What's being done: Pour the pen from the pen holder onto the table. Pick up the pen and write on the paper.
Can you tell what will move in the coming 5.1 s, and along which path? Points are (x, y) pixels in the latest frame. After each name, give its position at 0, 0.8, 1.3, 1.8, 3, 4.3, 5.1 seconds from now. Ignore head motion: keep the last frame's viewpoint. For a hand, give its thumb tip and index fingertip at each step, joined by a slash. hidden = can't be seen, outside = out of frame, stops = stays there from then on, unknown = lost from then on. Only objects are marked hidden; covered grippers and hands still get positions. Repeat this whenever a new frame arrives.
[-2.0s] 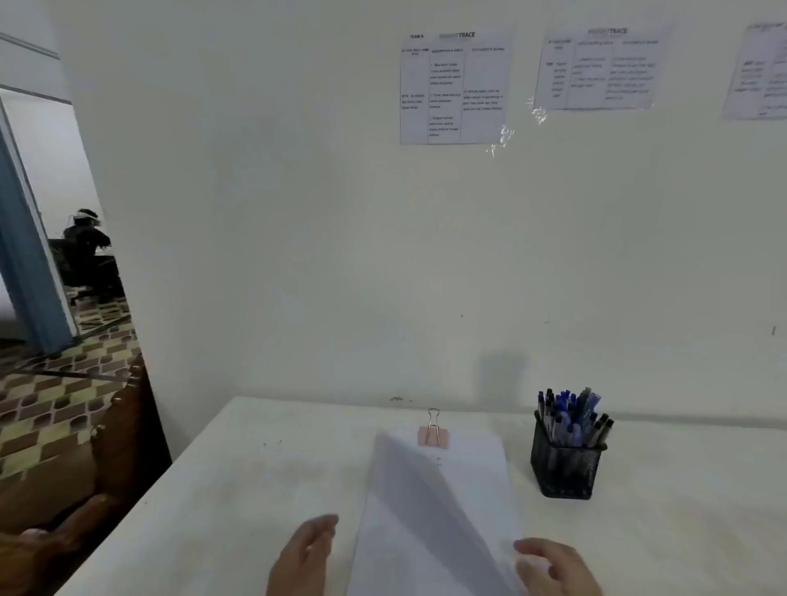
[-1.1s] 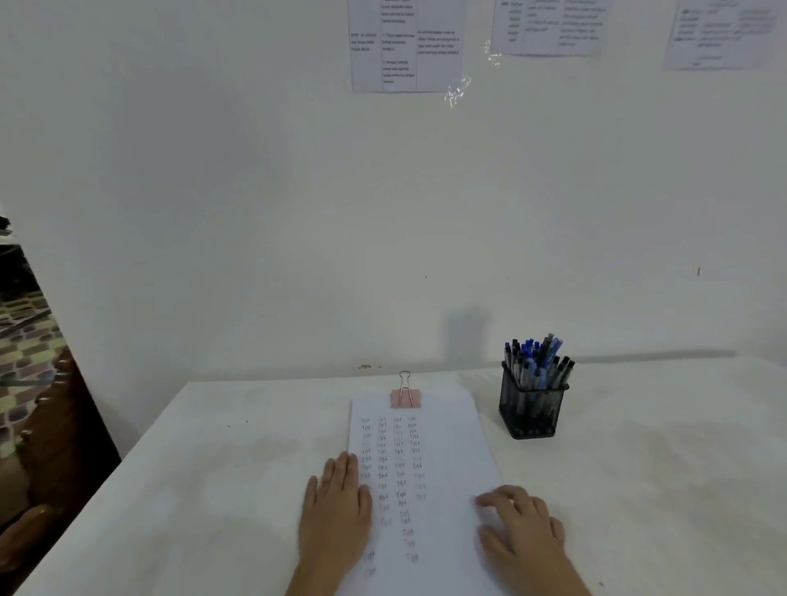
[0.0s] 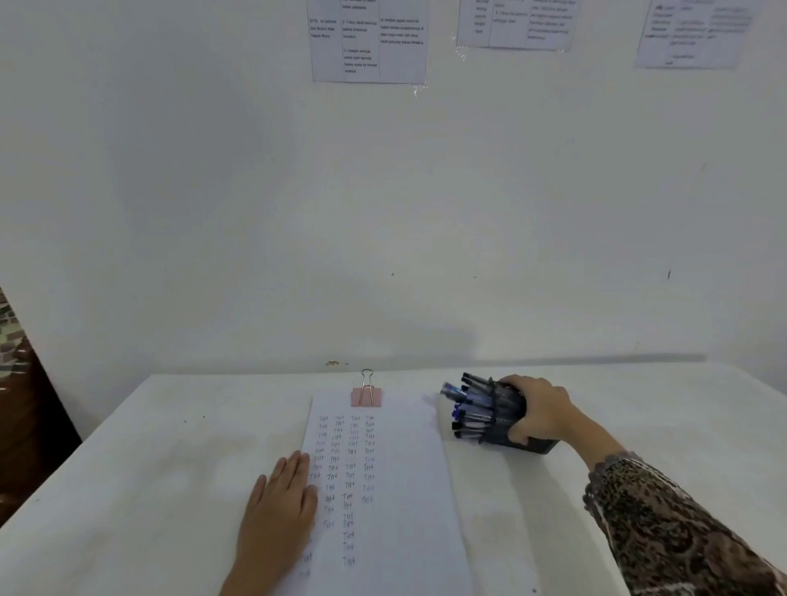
black mesh pen holder: (516, 424) (533, 398) (584, 397) (575, 387) (580, 394) stops
clear pen with black grip: hidden hidden (500, 481) (500, 481) (495, 494) (449, 435) (409, 399)
right hand: (516, 441)/(496, 391) (542, 402)/(502, 368) (597, 406)/(568, 370) (551, 397)/(607, 381) (469, 504)/(463, 482) (500, 396)/(462, 396) (430, 385)/(406, 391)

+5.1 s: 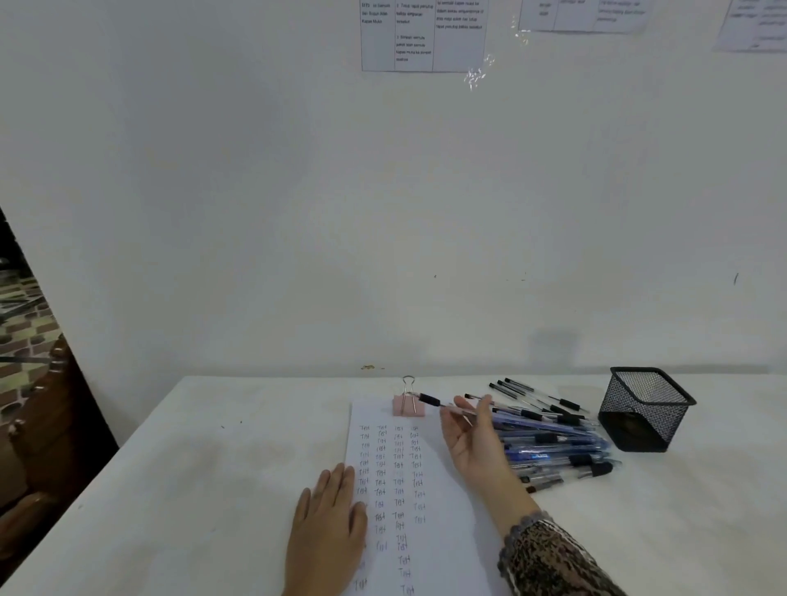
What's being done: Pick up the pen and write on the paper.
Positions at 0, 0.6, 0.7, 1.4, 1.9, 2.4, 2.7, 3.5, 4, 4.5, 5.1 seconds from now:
clear pen with black grip: (456, 409) (478, 399) (471, 398) (461, 404) (459, 404) (461, 405) (463, 407) (476, 413) (466, 446) (558, 522) outside
left hand: (352, 511)/(345, 446) (360, 522)/(356, 509) (362, 522)/(359, 509) (354, 500)/(350, 480) (362, 520)/(358, 503) (351, 506)/(345, 444) (350, 504)/(340, 447) (353, 506)/(346, 445) (355, 507)/(345, 449) (356, 507)/(344, 455) (360, 505)/(346, 462)
right hand: (481, 396)/(456, 402) (443, 400)/(454, 393) (436, 399)/(446, 395) (432, 417)/(451, 410) (427, 417)/(449, 413) (434, 416)/(453, 413) (438, 414)/(455, 413) (483, 396)/(466, 404) (479, 402)/(466, 411) (540, 520)/(548, 542) (580, 580)/(595, 569)

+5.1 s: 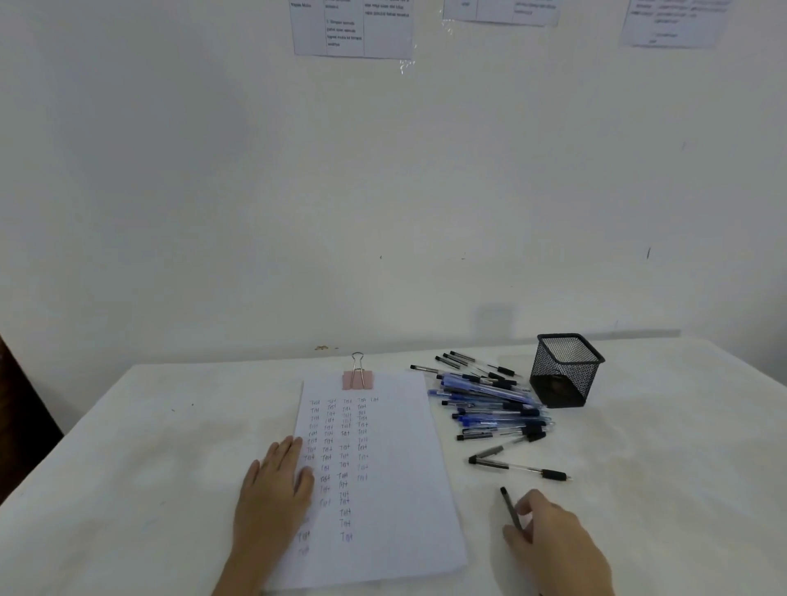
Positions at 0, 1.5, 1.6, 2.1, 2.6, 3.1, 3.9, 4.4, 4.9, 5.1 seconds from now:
clear pen with black grip: (519, 467) (420, 389) (405, 382) (408, 376) (396, 376) (396, 377) (402, 377) (402, 396) (412, 429) (485, 437)
right hand: (498, 515)/(511, 504) (445, 377)/(411, 368) (431, 364)/(402, 368) (386, 391)/(401, 384) (377, 388)/(393, 386) (381, 391)/(395, 388) (388, 388)/(399, 387) (410, 378)/(398, 382) (424, 401)/(409, 401) (482, 434)/(473, 428)

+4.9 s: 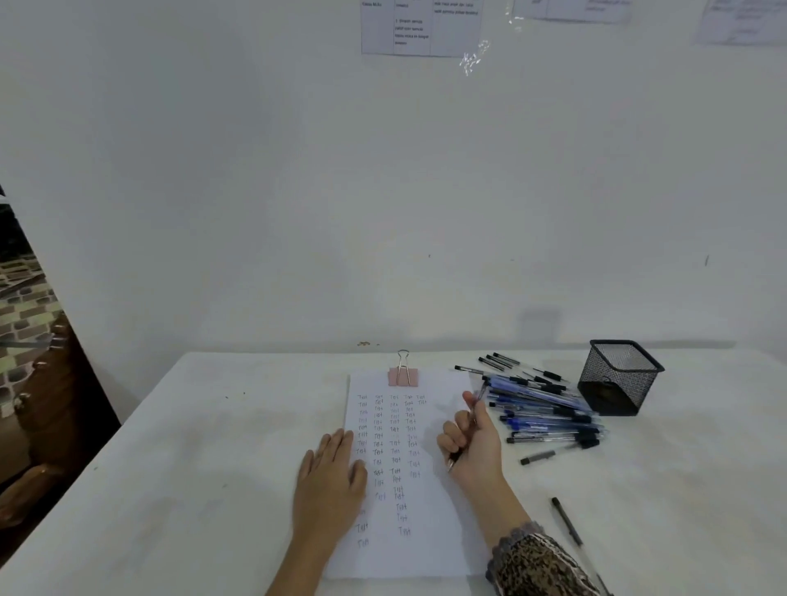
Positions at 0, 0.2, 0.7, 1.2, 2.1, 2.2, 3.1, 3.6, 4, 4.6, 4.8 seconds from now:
clear pen with black grip: (469, 429) (544, 440) (586, 562) (584, 583) (581, 576) stops
clear pen with black grip: (559, 451) (559, 451) (559, 451) (559, 451) (555, 404) (569, 380) (465, 382) (461, 382) stops
right hand: (476, 402)/(462, 400) (540, 437)/(528, 431) (562, 541)/(584, 540) (546, 536)/(592, 555) (550, 393)/(539, 388) (575, 355)/(561, 362) (437, 383)/(451, 379) (432, 398)/(453, 391) (426, 399)/(443, 395) stops

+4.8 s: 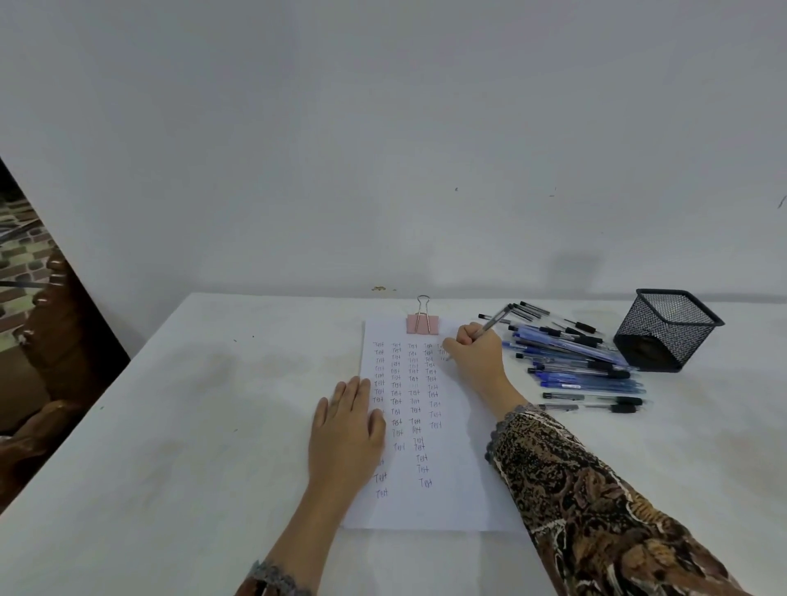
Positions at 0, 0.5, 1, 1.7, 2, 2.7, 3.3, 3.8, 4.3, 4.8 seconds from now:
clear pen with black grip: (482, 331) (496, 331) (487, 373) (630, 456) (616, 512) (616, 495) stops
clear pen with black grip: (588, 408) (588, 408) (588, 408) (588, 408) (588, 408) (582, 399) (535, 347) (496, 346) (490, 339) (490, 339)
left hand: (372, 402)/(362, 367) (372, 402)/(361, 367) (372, 402)/(362, 368) (364, 402)/(362, 370) (360, 395)/(354, 363) stops
right hand: (453, 346)/(473, 345) (456, 337)/(478, 344) (499, 354)/(486, 348) (633, 431)/(618, 429) (614, 496)/(617, 487) (566, 391)/(561, 387) (575, 325)/(549, 334) (518, 312)/(497, 312) (504, 312)/(492, 319) (537, 325)/(507, 334)

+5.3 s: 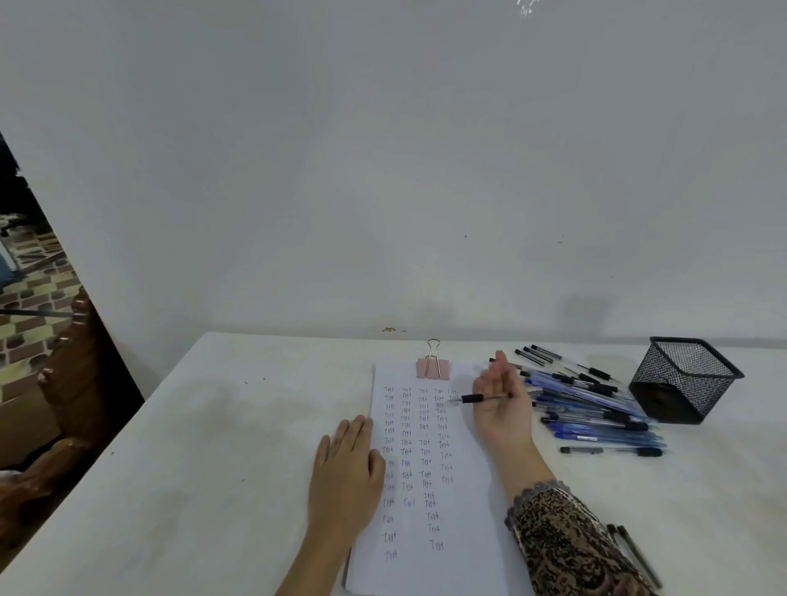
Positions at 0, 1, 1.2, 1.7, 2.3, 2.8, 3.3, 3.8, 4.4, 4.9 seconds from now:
clear pen with black grip: (496, 397) (504, 397) (501, 400) (505, 375) (520, 392) (512, 398) (500, 392) (506, 379) (491, 381) (490, 381)
right hand: (515, 363)/(497, 354) (553, 379)/(524, 391) (546, 384)/(521, 375) (532, 366)/(492, 358) (563, 373)/(518, 375) (559, 378)/(526, 405) (502, 363)/(498, 355) (468, 382)/(477, 376) (461, 400)/(480, 395) (462, 398)/(482, 397)

